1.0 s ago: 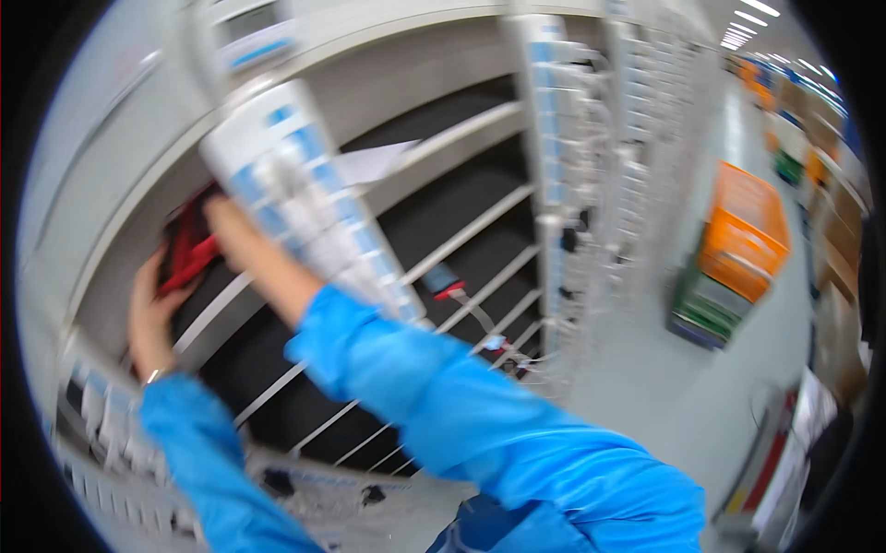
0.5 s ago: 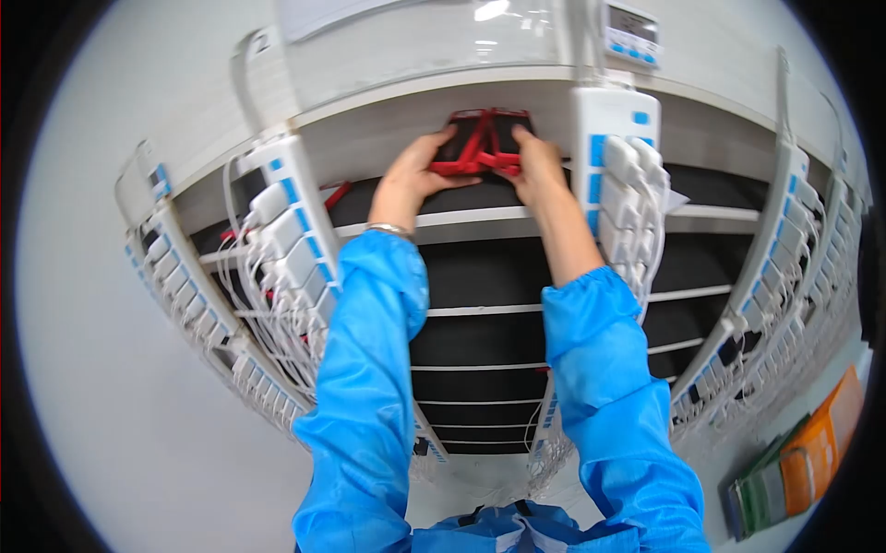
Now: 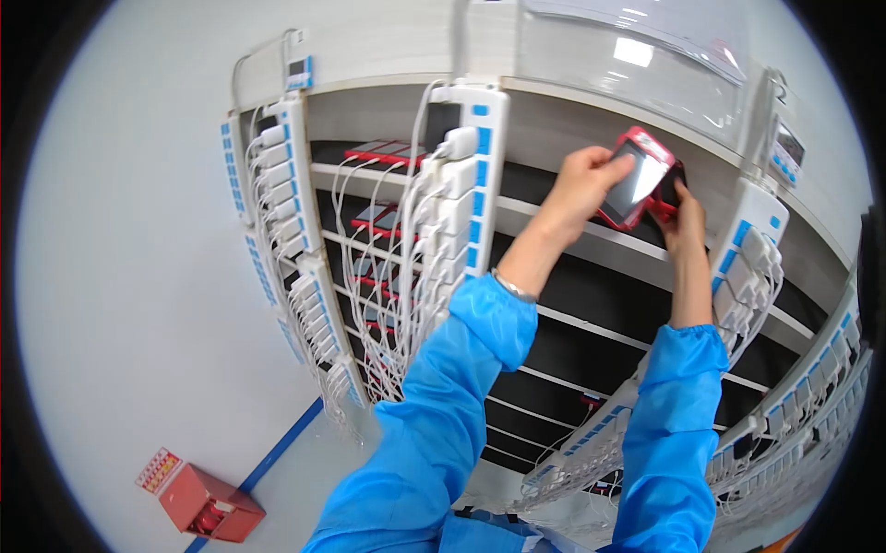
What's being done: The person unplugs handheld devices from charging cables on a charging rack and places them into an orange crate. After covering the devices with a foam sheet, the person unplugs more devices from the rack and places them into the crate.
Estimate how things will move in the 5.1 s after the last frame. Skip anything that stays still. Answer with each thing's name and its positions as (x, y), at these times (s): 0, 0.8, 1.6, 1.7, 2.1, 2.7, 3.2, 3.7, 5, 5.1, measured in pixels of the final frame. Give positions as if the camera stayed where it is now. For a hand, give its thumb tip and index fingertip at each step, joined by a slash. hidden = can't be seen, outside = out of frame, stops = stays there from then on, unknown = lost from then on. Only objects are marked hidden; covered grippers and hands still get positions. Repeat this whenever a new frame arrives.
stack of red handheld devices: (633, 177) (414, 450) outside outside outside hidden hidden hidden hidden hidden
pair of red handheld devices: (670, 191) (644, 194) outside outside hidden hidden hidden hidden hidden hidden
left hand: (627, 157)/(630, 167) (392, 434)/(429, 440) outside outside outside unknown
right hand: (677, 177)/(665, 178) (670, 189)/(660, 192) outside outside unknown

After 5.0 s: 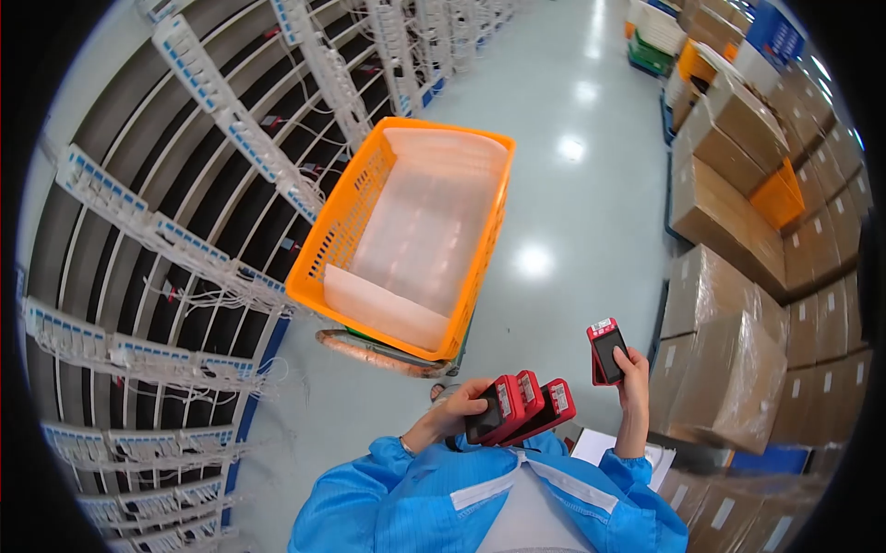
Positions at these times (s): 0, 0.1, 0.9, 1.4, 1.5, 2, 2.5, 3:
stack of red handheld devices: (512, 409) (502, 399) (393, 298) (389, 254) (376, 262) (351, 274) (357, 271) (375, 223)
pair of red handheld devices: (606, 351) (595, 335) (427, 200) (389, 215) (381, 222) (362, 232) (365, 247) (362, 241)
left hand: (483, 405)/(513, 388) (472, 398)/(501, 380) (368, 304)/(384, 289) (383, 253)/(388, 259) (371, 259)/(375, 266) (352, 272)/(354, 276) (357, 271)/(359, 276) (371, 223)/(373, 228)
right hand: (617, 348)/(612, 352) (607, 332)/(601, 336) (444, 196)/(444, 204) (391, 216)/(396, 222) (384, 225)/(388, 230) (372, 234)/(374, 237) (371, 247)/(379, 242) (382, 215)/(388, 224)

